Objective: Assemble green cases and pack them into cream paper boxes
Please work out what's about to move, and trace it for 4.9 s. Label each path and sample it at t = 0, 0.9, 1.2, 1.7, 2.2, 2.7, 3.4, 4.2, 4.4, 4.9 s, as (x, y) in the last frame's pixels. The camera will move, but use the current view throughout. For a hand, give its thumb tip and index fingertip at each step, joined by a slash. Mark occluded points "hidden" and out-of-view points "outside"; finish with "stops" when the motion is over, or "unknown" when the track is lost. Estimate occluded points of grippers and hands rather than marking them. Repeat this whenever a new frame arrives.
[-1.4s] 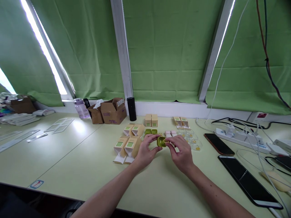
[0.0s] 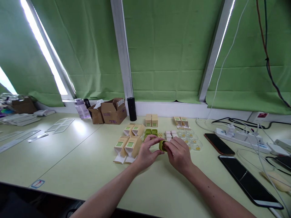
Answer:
left hand: (164, 151)/(164, 140) (163, 148)/(161, 137) (161, 147)/(160, 136) (157, 143)/(158, 144) (157, 144)/(158, 146) (157, 145)/(158, 147) (158, 144)/(158, 146) (158, 143)/(157, 145) (157, 143)/(157, 146) (153, 137)/(152, 141)
right hand: (166, 145)/(164, 146) (166, 149)/(161, 136) (166, 148)/(162, 136) (166, 148)/(163, 137) (166, 148)/(163, 138) (166, 148)/(162, 140) (166, 148)/(162, 139) (166, 148)/(163, 139) (166, 147)/(163, 139) (167, 145)/(165, 136)

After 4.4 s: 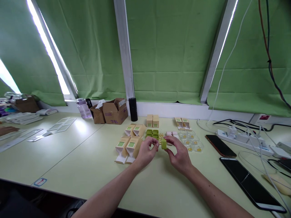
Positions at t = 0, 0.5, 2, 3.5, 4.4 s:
left hand: (159, 143)/(158, 146) (154, 137)/(153, 142) (160, 147)/(163, 138) stops

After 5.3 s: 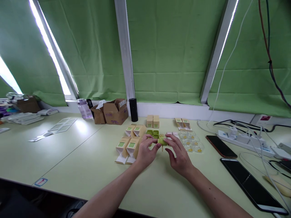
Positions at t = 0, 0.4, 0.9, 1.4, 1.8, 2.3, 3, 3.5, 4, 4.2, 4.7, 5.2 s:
green square case cap: (162, 141) (162, 144) (165, 142) (165, 142) (164, 144) (162, 141) (157, 137) (155, 138) (154, 138) (155, 138) (157, 138) (157, 139)
small yellow ring peg: (162, 148) (162, 148) (165, 142) (163, 141) (161, 143) hidden hidden hidden hidden hidden hidden hidden
white rounded insert: hidden hidden hidden hidden hidden hidden hidden (176, 142) (174, 138) (172, 138) (169, 140) (169, 142)
left hand: (160, 143)/(160, 143) (159, 141)/(158, 150) (157, 143)/(159, 138) (160, 147)/(161, 137) (161, 148)/(165, 139) (160, 146)/(160, 136) (155, 139)/(157, 135) (151, 138)/(154, 137) (151, 138)/(154, 137) (151, 138)/(154, 138) (153, 138)/(157, 139) (154, 139)/(158, 137)
right hand: (170, 148)/(164, 139) (168, 149)/(163, 140) (168, 148)/(167, 137) (168, 146)/(166, 136) (167, 146)/(167, 136) (167, 148)/(167, 136) (179, 144)/(175, 139) (181, 144)/(178, 142) (175, 139)/(175, 136) (175, 138)/(172, 136) (172, 142)/(169, 137) (169, 146)/(168, 139)

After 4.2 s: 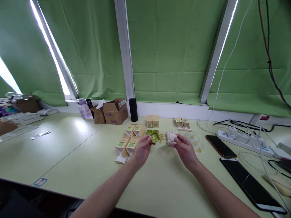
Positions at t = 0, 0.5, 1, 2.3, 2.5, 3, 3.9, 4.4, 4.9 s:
green square case cap: (155, 137) (156, 138) (157, 139) (159, 140) stops
white rounded insert: (172, 137) (169, 140) (168, 142) (167, 141) (166, 142) (166, 143) (166, 143) stops
left hand: (151, 138)/(154, 138) (152, 138)/(157, 139) (154, 139)/(158, 137) (160, 140)/(159, 135) (161, 142)/(160, 136) (164, 144)/(162, 137) (163, 149)/(162, 135) (161, 146)/(161, 135) (163, 144)/(164, 136)
right hand: (175, 138)/(172, 136) (172, 141)/(169, 137) (168, 146)/(168, 139) (166, 142)/(166, 138) (165, 142)/(165, 140) (165, 143)/(164, 142) (165, 142)/(164, 140) (163, 144)/(165, 144) (166, 147)/(162, 140)

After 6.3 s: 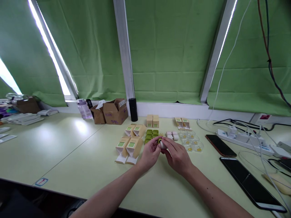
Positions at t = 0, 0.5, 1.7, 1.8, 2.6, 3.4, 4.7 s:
green square case cap: (160, 142) (160, 143) (161, 141) (162, 141) (164, 140) (163, 143) (154, 136)
small yellow ring peg: hidden hidden hidden hidden (160, 144) (161, 145) (150, 134)
white rounded insert: (163, 145) (162, 146) (163, 142) (165, 141) (167, 138) hidden (158, 137)
right hand: (165, 148)/(160, 139) (165, 149)/(161, 139) (166, 147)/(164, 139) (166, 146)/(166, 138) (166, 142)/(168, 137) (169, 139)/(166, 144) (190, 150)/(186, 149)

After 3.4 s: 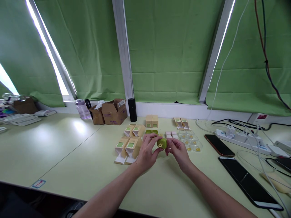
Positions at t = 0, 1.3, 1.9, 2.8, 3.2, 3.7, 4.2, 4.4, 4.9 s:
green square case cap: (162, 144) (153, 136) (153, 135) (152, 135) (152, 135) (152, 136) (155, 138) (156, 138) (158, 139)
small yellow ring peg: (161, 145) (149, 134) (148, 132) (148, 132) (148, 132) (148, 133) (152, 135) (152, 135) (154, 136)
clear case shell with yellow spot: (189, 148) hidden (167, 151) (166, 142) (164, 144) stops
left hand: (160, 147)/(162, 138) (155, 136)/(155, 135) (154, 135)/(155, 135) (152, 134)/(155, 138) (153, 134)/(154, 140) (154, 134)/(155, 138) (156, 136)/(157, 141) (157, 136)/(157, 141) (159, 139)/(159, 140)
right hand: (168, 139)/(165, 144) (189, 150)/(185, 149) (173, 157)/(167, 146) (170, 142)/(166, 136) (162, 150)/(164, 136) (161, 149)/(164, 136) (163, 146)/(165, 135) stops

